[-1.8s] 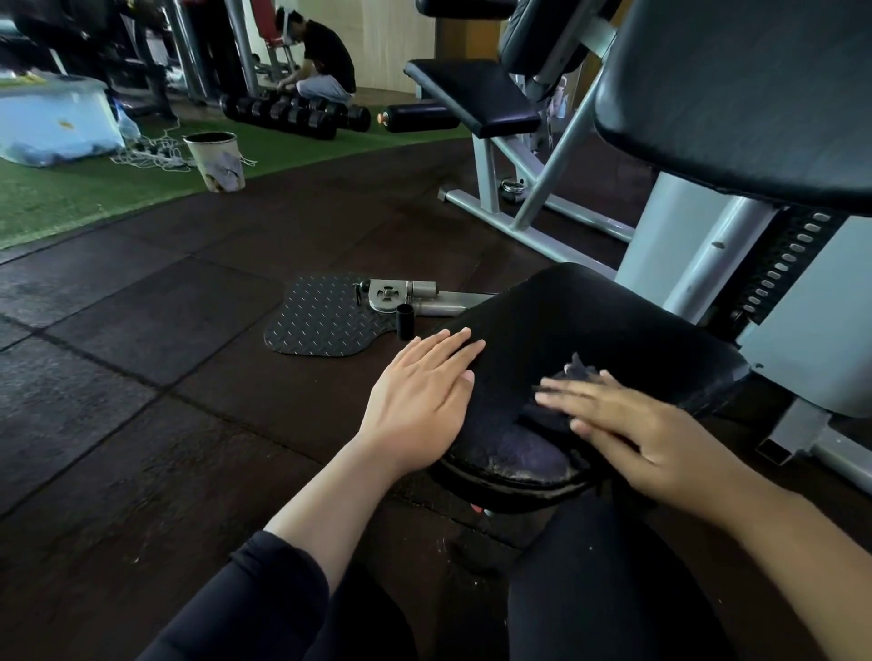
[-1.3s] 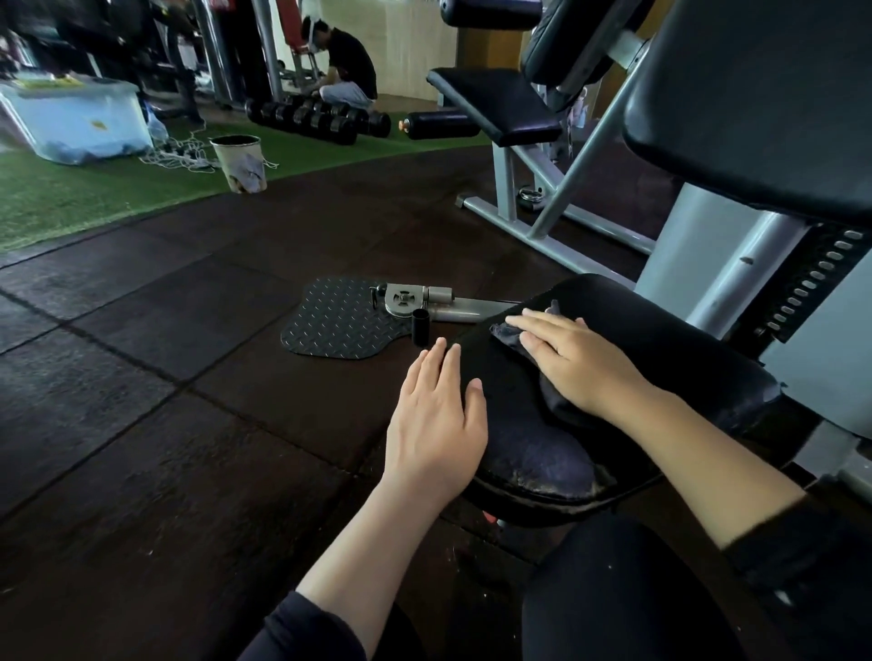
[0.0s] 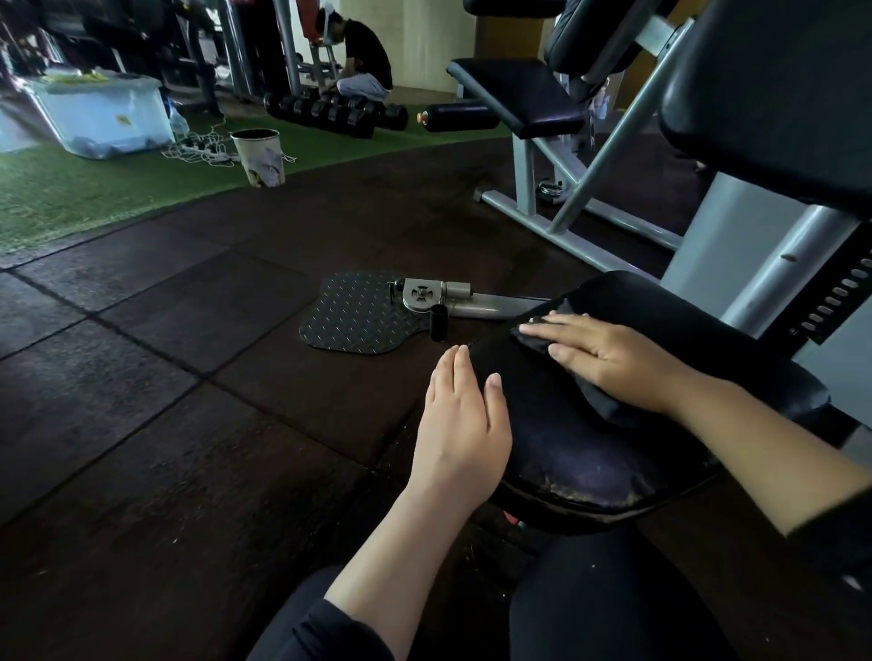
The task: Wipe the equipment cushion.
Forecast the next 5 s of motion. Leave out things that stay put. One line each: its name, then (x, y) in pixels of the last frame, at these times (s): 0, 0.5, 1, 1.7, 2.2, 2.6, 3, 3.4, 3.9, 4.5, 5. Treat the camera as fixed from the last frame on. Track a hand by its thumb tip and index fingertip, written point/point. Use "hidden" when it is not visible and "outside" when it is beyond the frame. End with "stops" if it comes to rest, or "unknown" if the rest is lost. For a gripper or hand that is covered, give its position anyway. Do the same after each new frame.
dark gray cleaning cloth: (575, 368) (518, 375) (495, 360) (518, 373) (482, 371) (512, 381) (478, 381) (516, 358) (497, 381) (522, 354) (553, 344)
left hand: (491, 372)/(461, 336) (486, 366)/(452, 329) (506, 361)/(456, 319) (527, 380)/(524, 327) (484, 362)/(477, 327) (546, 404)/(529, 359) (487, 389)/(462, 343) (536, 369)/(510, 331) (527, 416)/(491, 366) (506, 352)/(508, 322) (508, 358)/(499, 323)
right hand: (551, 347)/(516, 324) (505, 357)/(463, 339) (502, 330)/(468, 299) (555, 354)/(535, 328) (546, 357)/(529, 332) (551, 357)/(531, 329) (547, 360)/(529, 333) (550, 356)/(531, 330) (556, 358)/(539, 332) (516, 349)/(518, 321) (529, 352)/(531, 310)

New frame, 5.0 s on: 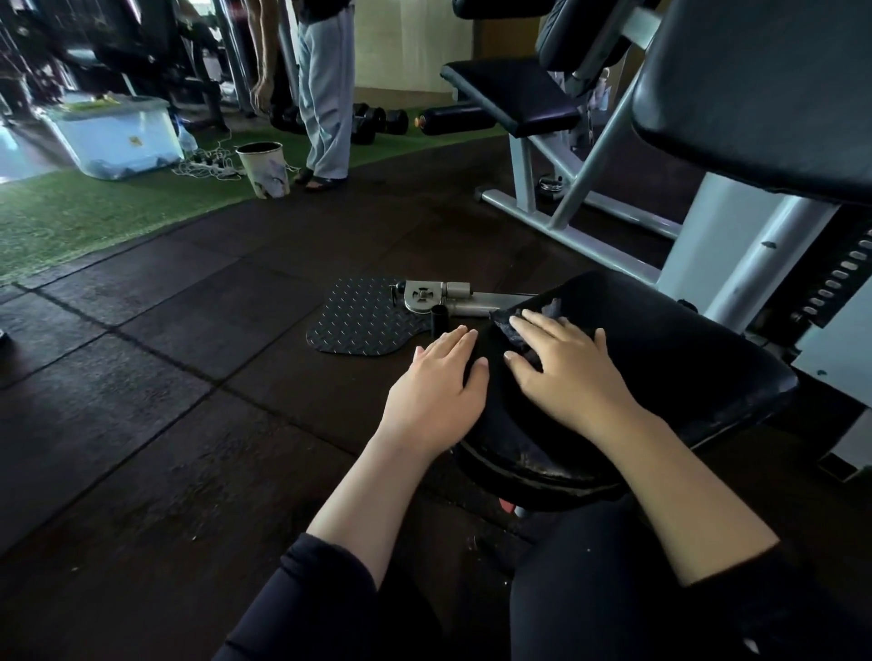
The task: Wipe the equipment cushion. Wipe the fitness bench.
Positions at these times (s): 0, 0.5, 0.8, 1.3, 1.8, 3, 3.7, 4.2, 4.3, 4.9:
dark gray cleaning cloth: (529, 338) (487, 314) (464, 283) outside hidden outside outside outside outside outside
left hand: (484, 353)/(477, 320) (465, 331)/(459, 326) (433, 271)/(423, 286) outside unknown
right hand: (505, 346)/(509, 306) (497, 334)/(481, 293) (481, 293)/(459, 267) outside unknown

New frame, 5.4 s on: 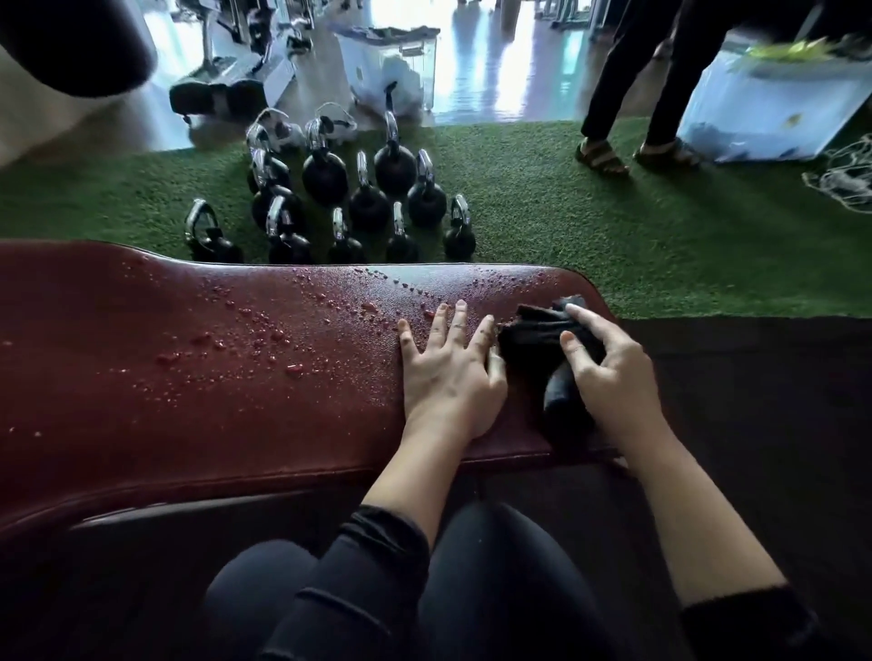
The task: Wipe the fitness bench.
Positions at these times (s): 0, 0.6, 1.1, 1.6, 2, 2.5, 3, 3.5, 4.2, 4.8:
dark gray cleaning cloth: (548, 354) (561, 363) (565, 364) (550, 360) (580, 367) (592, 372) (597, 383) (620, 377) (575, 361) (537, 309)
left hand: (496, 344)/(488, 305) (497, 345)/(489, 303) (503, 346)/(489, 305) (502, 347)/(488, 305) (503, 347)/(489, 304) (523, 360)/(523, 321) (520, 356)/(522, 318) (517, 355)/(521, 317) (504, 347)/(493, 306) (494, 336)/(479, 293)
right hand: (561, 334)/(561, 306) (572, 376)/(566, 332) (580, 361)/(583, 350) (539, 362)/(555, 320) (576, 373)/(573, 336) (548, 359)/(543, 322) (561, 395)/(559, 360) (597, 387)/(595, 350) (538, 364)/(538, 324) (506, 318)/(494, 283)

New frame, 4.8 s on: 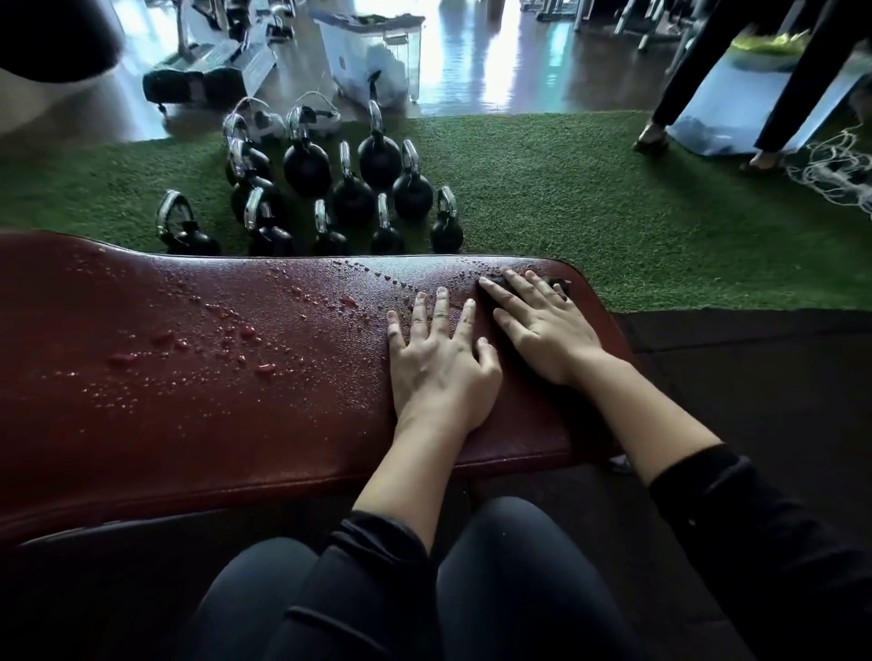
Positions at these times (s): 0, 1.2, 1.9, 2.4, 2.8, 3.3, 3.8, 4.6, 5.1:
dark gray cleaning cloth: (529, 303) (558, 278) (557, 278) (535, 359) (515, 360) (398, 375) (466, 355) (393, 398) (417, 364)
left hand: (484, 332)/(468, 286) (485, 331)/(470, 286) (484, 332)/(470, 287) (486, 329)/(470, 295) (376, 364)/(375, 315) (344, 350)/(338, 306) (344, 350)/(341, 306) (335, 341)/(339, 306) (340, 339)/(331, 292)
right hand: (496, 313)/(483, 276) (548, 275)/(536, 253) (551, 266)/(540, 251) (498, 372)/(490, 324) (497, 382)/(485, 333) (366, 416)/(353, 359) (451, 371)/(431, 330) (374, 454)/(347, 411) (405, 382)/(381, 330)

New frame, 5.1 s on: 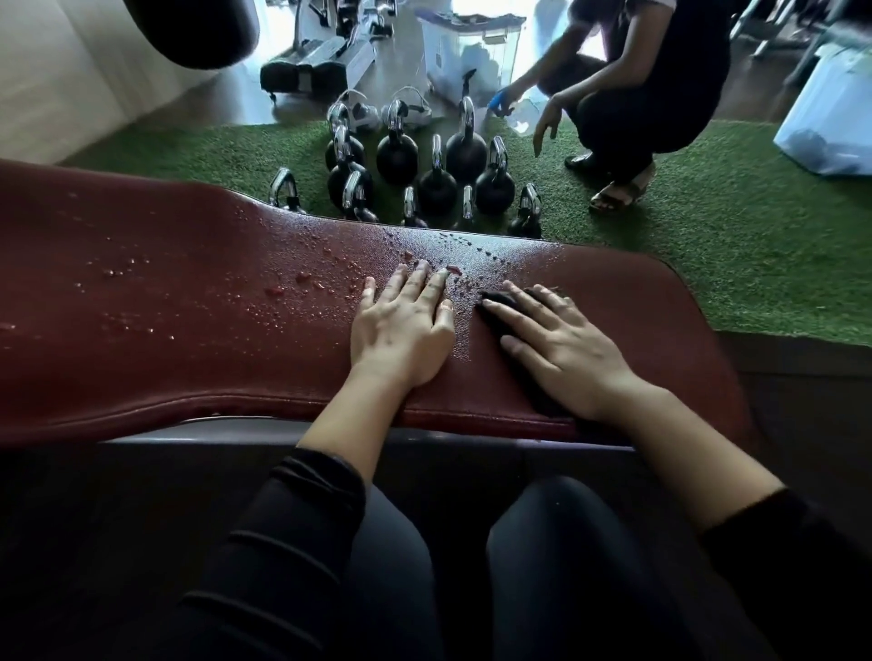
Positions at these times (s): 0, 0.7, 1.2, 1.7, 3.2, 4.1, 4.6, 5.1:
dark gray cleaning cloth: (518, 327) (464, 254) (490, 285) (535, 268) (435, 257) (383, 222) (393, 246) (360, 266)
left hand: (446, 300)/(440, 259) (435, 283)/(420, 245) (437, 282)/(423, 245) (437, 283)/(423, 245) (277, 275)/(263, 239) (273, 271)/(256, 232) stops
right hand: (509, 339)/(485, 295) (450, 246)/(440, 223) (471, 284)/(462, 249) (524, 260)/(519, 235) (421, 255)/(421, 227) (366, 226)/(348, 207) (378, 245)/(352, 221) (352, 273)/(317, 248)

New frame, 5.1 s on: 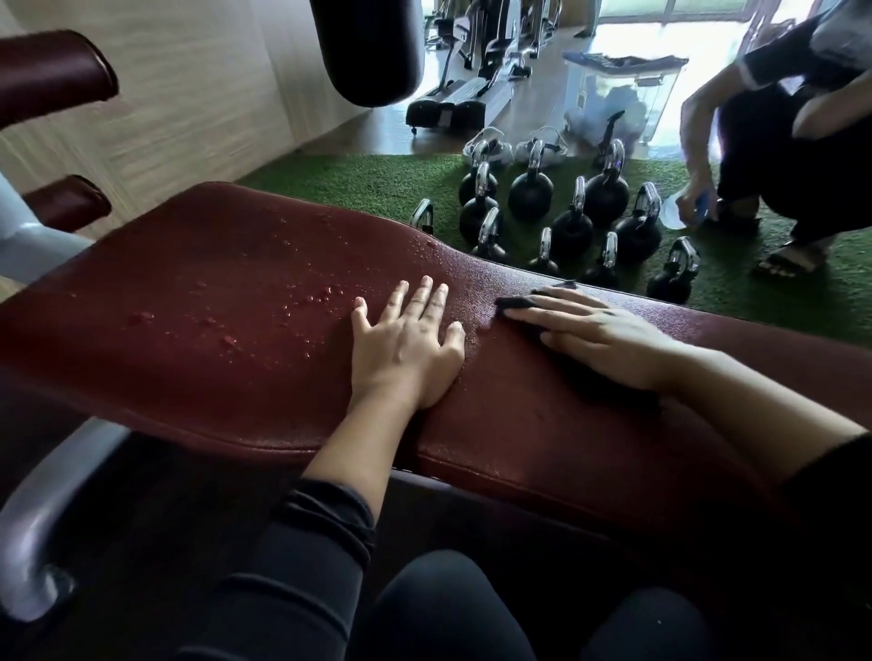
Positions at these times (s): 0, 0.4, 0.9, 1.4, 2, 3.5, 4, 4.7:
dark gray cleaning cloth: (552, 327) (536, 306) (540, 351) (510, 315) (527, 334) (466, 325) (452, 280) (430, 258)
left hand: (454, 317)/(442, 273) (454, 318)/(443, 277) (446, 332)/(438, 291) (382, 345)/(386, 304) (372, 340)/(386, 304) (371, 335)/(378, 301) (335, 273)/(340, 239) (325, 265)/(330, 231)
right hand: (540, 332)/(508, 301) (518, 322)/(502, 283) (511, 377)/(500, 327) (475, 328)/(470, 289) (506, 350)/(488, 310) (453, 348)/(427, 305) (433, 297)/(424, 260) (412, 269)/(427, 233)

